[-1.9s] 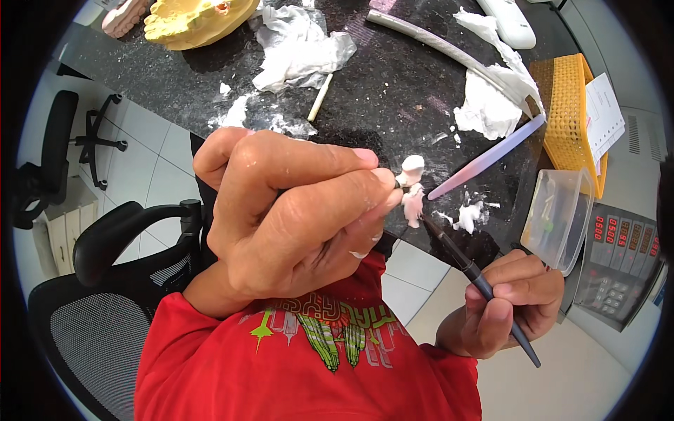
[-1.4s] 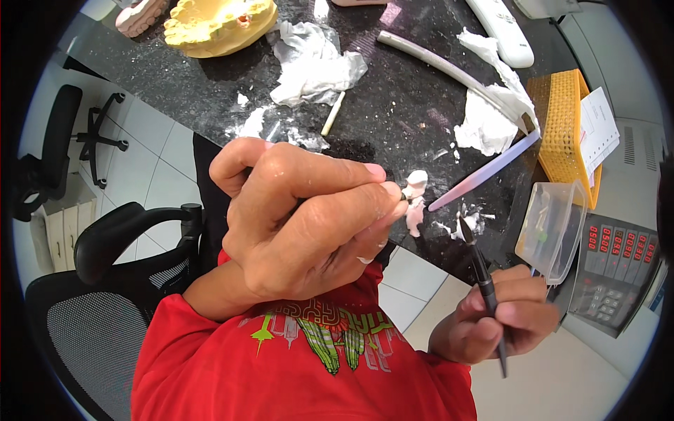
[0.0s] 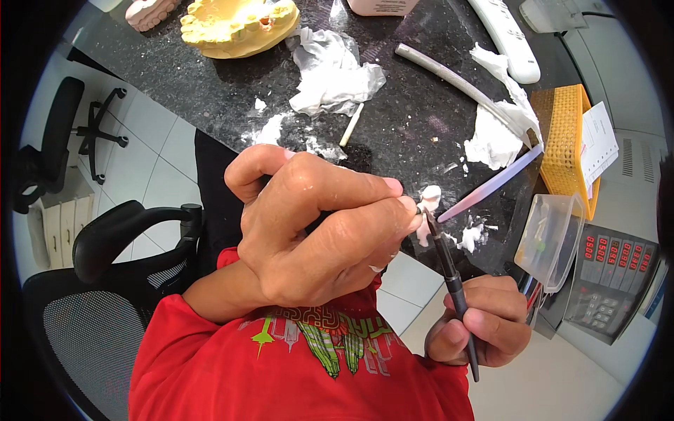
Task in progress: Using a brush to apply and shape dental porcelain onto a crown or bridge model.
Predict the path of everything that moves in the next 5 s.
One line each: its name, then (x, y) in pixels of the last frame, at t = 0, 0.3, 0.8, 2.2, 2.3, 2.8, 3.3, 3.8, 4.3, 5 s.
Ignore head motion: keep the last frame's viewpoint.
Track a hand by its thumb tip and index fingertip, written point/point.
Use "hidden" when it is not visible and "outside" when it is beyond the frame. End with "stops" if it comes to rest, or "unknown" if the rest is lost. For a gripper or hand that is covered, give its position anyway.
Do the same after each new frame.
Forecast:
black porcelain brush: (457, 294) (457, 295) (461, 295) hidden hidden hidden (501, 201) (541, 278) (453, 298) (453, 299)
white porcelain dental crown on a pin: (430, 197) (429, 198) (433, 199) (400, 197) (402, 201) (430, 212) (423, 215) (426, 200) stops
left hand: (401, 212)/(402, 207) (402, 212)/(401, 207) (400, 211)/(402, 207) (377, 208)/(378, 208) (379, 214)/(378, 211) (398, 212)/(400, 209) (394, 220)/(399, 220) (397, 210)/(394, 208) (397, 208)/(392, 205) (396, 208)/(401, 205)

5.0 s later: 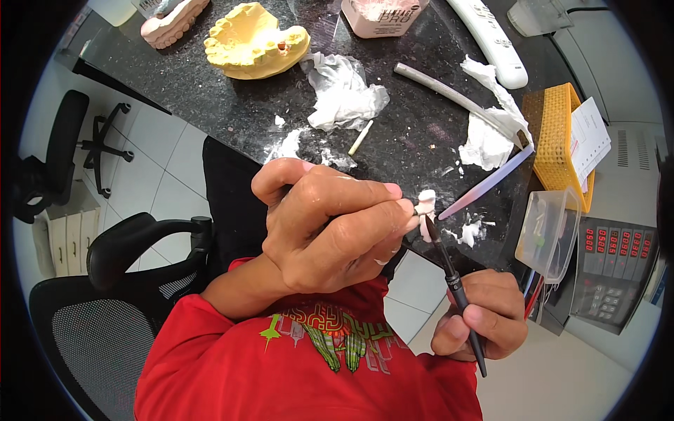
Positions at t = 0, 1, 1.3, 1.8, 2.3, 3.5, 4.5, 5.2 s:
black porcelain brush: (458, 292) (456, 289) (459, 292) (461, 293) (519, 293) (489, 284) (461, 290) (459, 291)
left hand: (402, 210)/(407, 206) (404, 214)/(401, 211) (403, 215)/(399, 212) (402, 215)/(398, 212) (400, 216)/(398, 209) (401, 214)/(392, 205) (408, 217)/(401, 209) (405, 218)/(403, 212)
right hand: (442, 313)/(469, 308) (442, 312)/(469, 307) (445, 313)/(473, 308) (446, 316)/(475, 310) (510, 324)/(527, 301) (487, 290)/(502, 278) (448, 310)/(473, 303) (448, 310)/(472, 302)

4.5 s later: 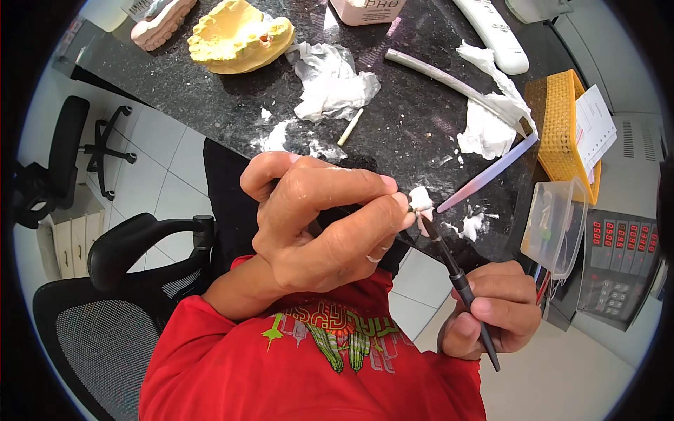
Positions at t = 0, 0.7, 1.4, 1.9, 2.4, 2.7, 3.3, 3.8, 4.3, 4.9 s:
black porcelain brush: (463, 287) (461, 288) (462, 287) (466, 289) (465, 290) (462, 288) (461, 288) (463, 287) (512, 369) (521, 165)
white porcelain dental crown on a pin: (420, 199) (420, 199) (419, 197) (421, 197) (421, 197) (421, 198) (421, 198) (422, 198) (407, 196) (391, 124)
white folded tissue: (488, 129) (488, 129) (488, 129) (488, 129) (488, 129) (488, 129) (488, 129) (488, 129) (488, 129) (494, 109)
left hand: (405, 210)/(397, 202) (402, 212)/(399, 205) (401, 213)/(397, 206) (403, 213)/(397, 205) (402, 212)/(396, 205) (404, 210)/(397, 206) (401, 211)/(396, 207) (400, 210)/(396, 208) (382, 205)/(384, 205) (368, 135)/(348, 131)
right hand: (449, 308)/(476, 301) (450, 308)/(475, 300) (447, 307)/(476, 299) (452, 310)/(479, 302) (451, 309)/(478, 301) (449, 307)/(475, 300) (447, 306)/(474, 299) (450, 307)/(476, 299) (533, 338)/(547, 292) (498, 143)/(509, 127)

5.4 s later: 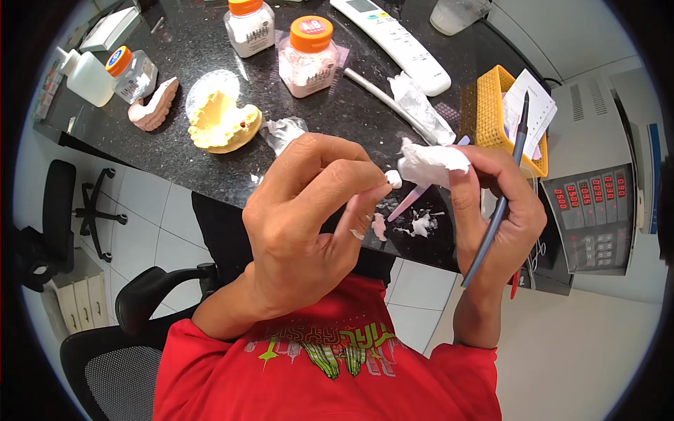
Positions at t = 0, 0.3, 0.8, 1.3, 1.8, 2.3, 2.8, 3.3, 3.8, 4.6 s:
black porcelain brush: (503, 198) (495, 199) (478, 196) (539, 210) (507, 202) (510, 200) (530, 222) (440, 267) (453, 255) (427, 260)
white porcelain dental crown on a pin: (393, 179) (392, 185) (394, 189) (396, 194) (400, 196) (405, 196) (402, 194) (387, 181) stops
white folded tissue: (430, 163) (409, 177) (392, 177) (445, 128) stops
left hand: (376, 184)/(367, 181) (379, 190)/(369, 182) (364, 191)/(374, 181) (379, 206)/(366, 193) (383, 199)/(371, 191) (389, 200)/(375, 192) (389, 199)/(376, 191) (367, 184)/(358, 181) (367, 184)/(358, 179) (367, 185)/(355, 177)
right hand: (456, 166)/(459, 155) (436, 188)/(436, 174) (410, 207)/(402, 180) (469, 181)/(511, 127) (380, 232)/(446, 136) (387, 222)/(444, 139) (476, 263)/(498, 157) (418, 288)/(448, 279) (431, 280)/(464, 269) (408, 281)/(441, 275)

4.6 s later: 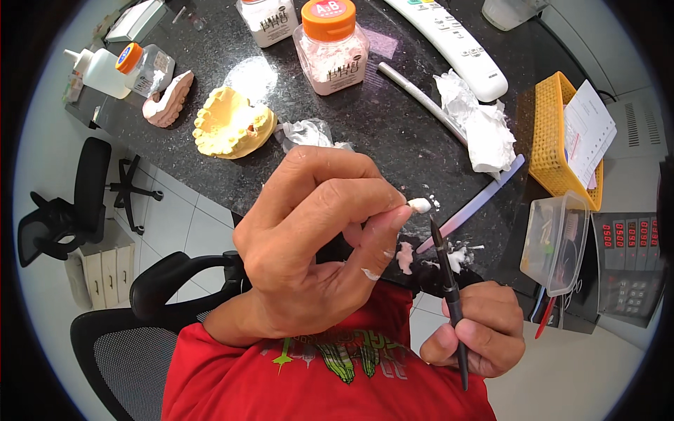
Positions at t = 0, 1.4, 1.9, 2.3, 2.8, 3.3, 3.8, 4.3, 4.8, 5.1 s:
black porcelain brush: (453, 301) (497, 294) (481, 309) (471, 312) (471, 312) (468, 313) (480, 313) (448, 309) stops
white porcelain dental crown on a pin: (419, 205) (417, 209) (426, 215) (409, 225) (412, 228) (407, 225) (405, 228) (406, 229) stops
left hand: (396, 209)/(382, 198) (390, 211)/(381, 200) (398, 210)/(388, 196) (375, 224)/(369, 215) (388, 229)/(376, 219) (395, 235)/(377, 226) (390, 234)/(376, 230) (390, 237)/(382, 236) (390, 239)/(387, 237) (388, 241)/(390, 233)
right hand: (428, 319)/(464, 323) (468, 323)/(490, 305) (475, 317)/(498, 303) (464, 318)/(486, 307) (465, 320)/(488, 310) (460, 321)/(483, 311) (457, 344)/(480, 336) (431, 330)/(461, 326) stops

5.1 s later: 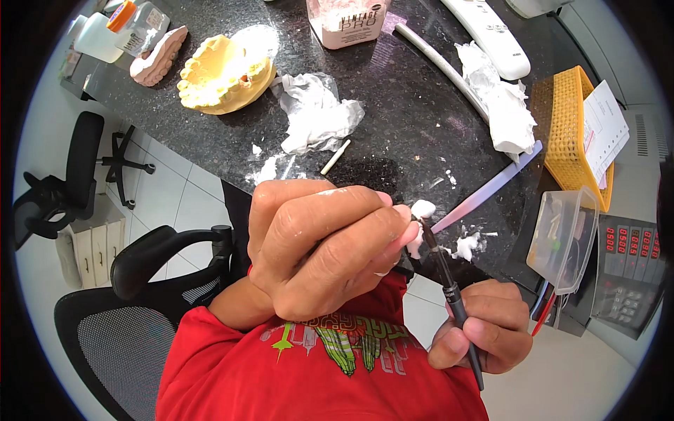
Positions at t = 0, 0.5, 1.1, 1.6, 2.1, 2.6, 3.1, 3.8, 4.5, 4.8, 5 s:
black porcelain brush: (455, 300) (452, 300) (454, 304) (452, 303) (452, 301) (454, 304) (453, 302) (452, 303) (448, 302) (449, 302) (469, 307)
left hand: (395, 220)/(402, 210) (392, 219)/(401, 210) (407, 222)/(397, 217) (398, 221)/(406, 212) (405, 223)/(399, 219) (391, 223)/(403, 212) (392, 220)/(401, 211) (396, 216)/(400, 207) (408, 220)/(387, 212) (403, 217)/(397, 207) (398, 213)/(393, 208)
right hand: (437, 325)/(470, 319) (436, 324)/(470, 319) (436, 326)/(469, 322) (432, 326)/(471, 320) (425, 331)/(467, 321) (428, 333)/(468, 324) (430, 330)/(467, 321) (436, 327)/(466, 321) (433, 323)/(463, 320) (434, 326)/(464, 322) (452, 338)/(483, 328)

